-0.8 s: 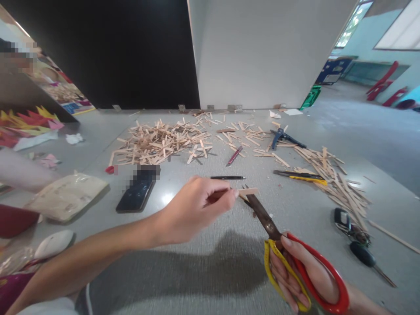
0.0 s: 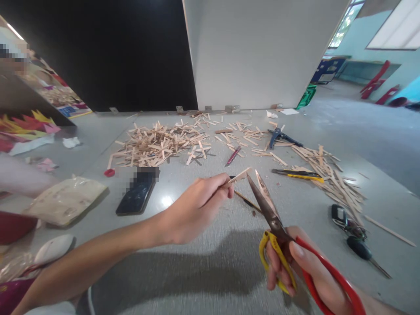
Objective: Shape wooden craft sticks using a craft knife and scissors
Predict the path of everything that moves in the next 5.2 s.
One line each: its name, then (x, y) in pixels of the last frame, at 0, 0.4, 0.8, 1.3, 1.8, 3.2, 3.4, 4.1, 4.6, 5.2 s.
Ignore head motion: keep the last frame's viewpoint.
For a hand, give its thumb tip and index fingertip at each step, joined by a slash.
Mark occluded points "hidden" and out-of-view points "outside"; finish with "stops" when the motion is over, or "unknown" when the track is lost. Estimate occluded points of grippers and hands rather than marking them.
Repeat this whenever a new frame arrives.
scissors with red and yellow handles: (279, 230) (274, 238) (277, 240) (276, 241) (275, 240) (270, 239) (275, 239) (274, 241) (272, 242) (271, 243)
wooden craft stick: (236, 179) (238, 182) (240, 184) (238, 185) (238, 187) (232, 193) (233, 189) (237, 183) (235, 188) (235, 191)
left hand: (227, 186)/(227, 202) (232, 200)/(242, 198) (231, 207)/(244, 194) (229, 206)/(241, 193) (227, 203)/(242, 195) (217, 196)/(237, 204) (220, 192)/(238, 198) (236, 198)/(240, 192) (236, 201)/(238, 192) (237, 204)/(238, 196)
right hand: (286, 240)/(275, 270) (283, 251)/(278, 276) (280, 247)/(280, 276) (280, 251)/(284, 281) (277, 242)/(288, 285) (267, 246)/(294, 287) (278, 238)/(295, 285) (290, 263)/(282, 288) (283, 256)/(280, 282) (276, 253)/(282, 290)

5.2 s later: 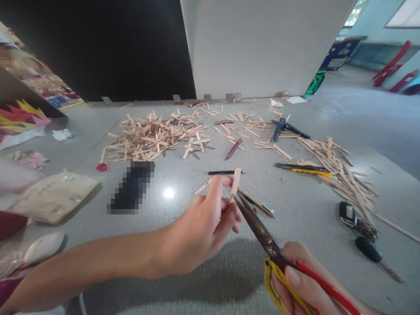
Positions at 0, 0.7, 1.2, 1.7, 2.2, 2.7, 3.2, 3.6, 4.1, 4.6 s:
scissors with red and yellow handles: (274, 252) (277, 247) (279, 243) (301, 190) (294, 187) stops
wooden craft stick: (234, 190) (241, 186) (239, 182) (216, 185) (213, 188) (216, 184) stops
slim craft knife: (257, 205) (257, 205) (257, 205) (257, 205) (239, 184) (221, 181) (218, 178) (222, 186) (225, 192) (226, 197)
left hand: (236, 206)/(237, 196) (232, 188)/(243, 186) (238, 188)/(245, 185) (219, 183)/(206, 189) (228, 195)/(222, 189) (221, 190)/(211, 210) (219, 192)/(215, 209) (215, 193)/(211, 210) (215, 194)/(210, 211) (216, 192)/(213, 209)
right hand: (280, 264)/(285, 300) (282, 253)/(285, 290) (285, 250)/(282, 278) (302, 198)/(316, 210) (248, 190)/(245, 198) (242, 202)/(232, 192) (245, 205)/(231, 187) (241, 208)/(231, 196) (239, 208)/(227, 198) (234, 211)/(222, 200)

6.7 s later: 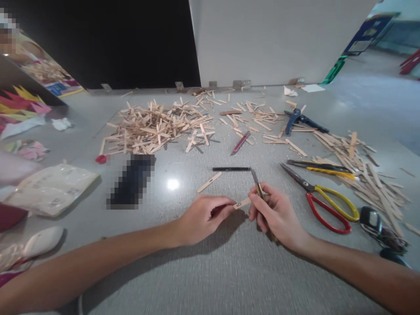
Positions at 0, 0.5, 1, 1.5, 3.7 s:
wooden craft stick: (239, 205) (239, 206) (237, 203) (238, 198) (224, 182)
slim craft knife: (261, 192) (257, 193) (263, 191) (262, 188) (256, 208)
left hand: (234, 204)/(234, 217) (232, 209)/(234, 212) (228, 202)/(231, 208) (233, 201)/(230, 218) (220, 183)/(220, 186)
right hand: (245, 191)/(250, 200) (242, 195)/(247, 204) (246, 189)/(251, 198) (253, 186)/(247, 189) (333, 217)/(320, 217)

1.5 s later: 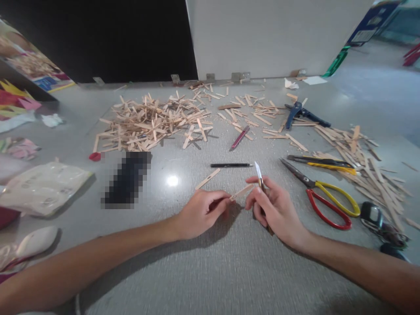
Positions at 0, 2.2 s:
wooden craft stick: (236, 195) (222, 179)
slim craft knife: (262, 186) (255, 207)
left hand: (232, 198)/(228, 216) (217, 180)/(217, 184)
right hand: (252, 183)/(246, 186) (333, 213)/(320, 213)

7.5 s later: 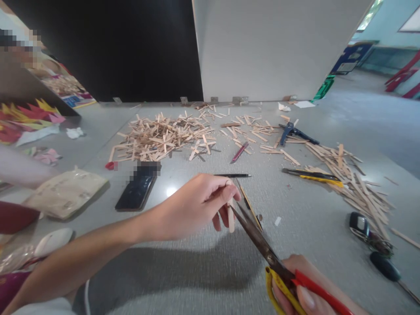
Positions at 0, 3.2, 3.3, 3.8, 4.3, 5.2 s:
scissors with red and yellow handles: hidden hidden hidden (283, 232) (278, 241) (276, 248)
wooden craft stick: (230, 208) (230, 211) (232, 210) (226, 186) (233, 193) (240, 217)
left hand: (239, 188)/(239, 209) (236, 200)/(233, 218) (234, 197)/(232, 216) (224, 177)/(226, 193) (226, 192)/(228, 196) (240, 207)/(235, 209)

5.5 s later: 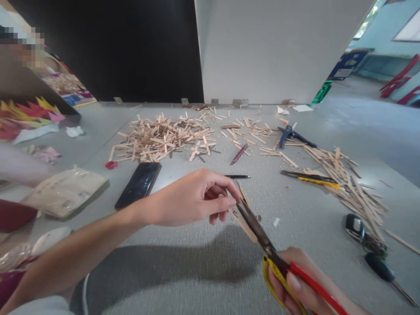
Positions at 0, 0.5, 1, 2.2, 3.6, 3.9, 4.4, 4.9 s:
scissors with red and yellow handles: (276, 236) (279, 222) (296, 198) stops
wooden craft stick: (239, 219) (238, 203) (232, 204) (221, 184) (226, 188) (224, 183) (228, 195) (226, 192)
slim craft knife: (247, 203) (247, 203) (247, 203) (239, 196) (240, 204) (245, 203) (244, 209) (236, 207)
left hand: (238, 204)/(241, 208) (232, 195)/(231, 202) (231, 203)/(223, 198) (223, 188)/(220, 195) (224, 195)/(218, 207) (224, 189)/(224, 195) (227, 194)/(229, 190) (233, 193)/(232, 198)

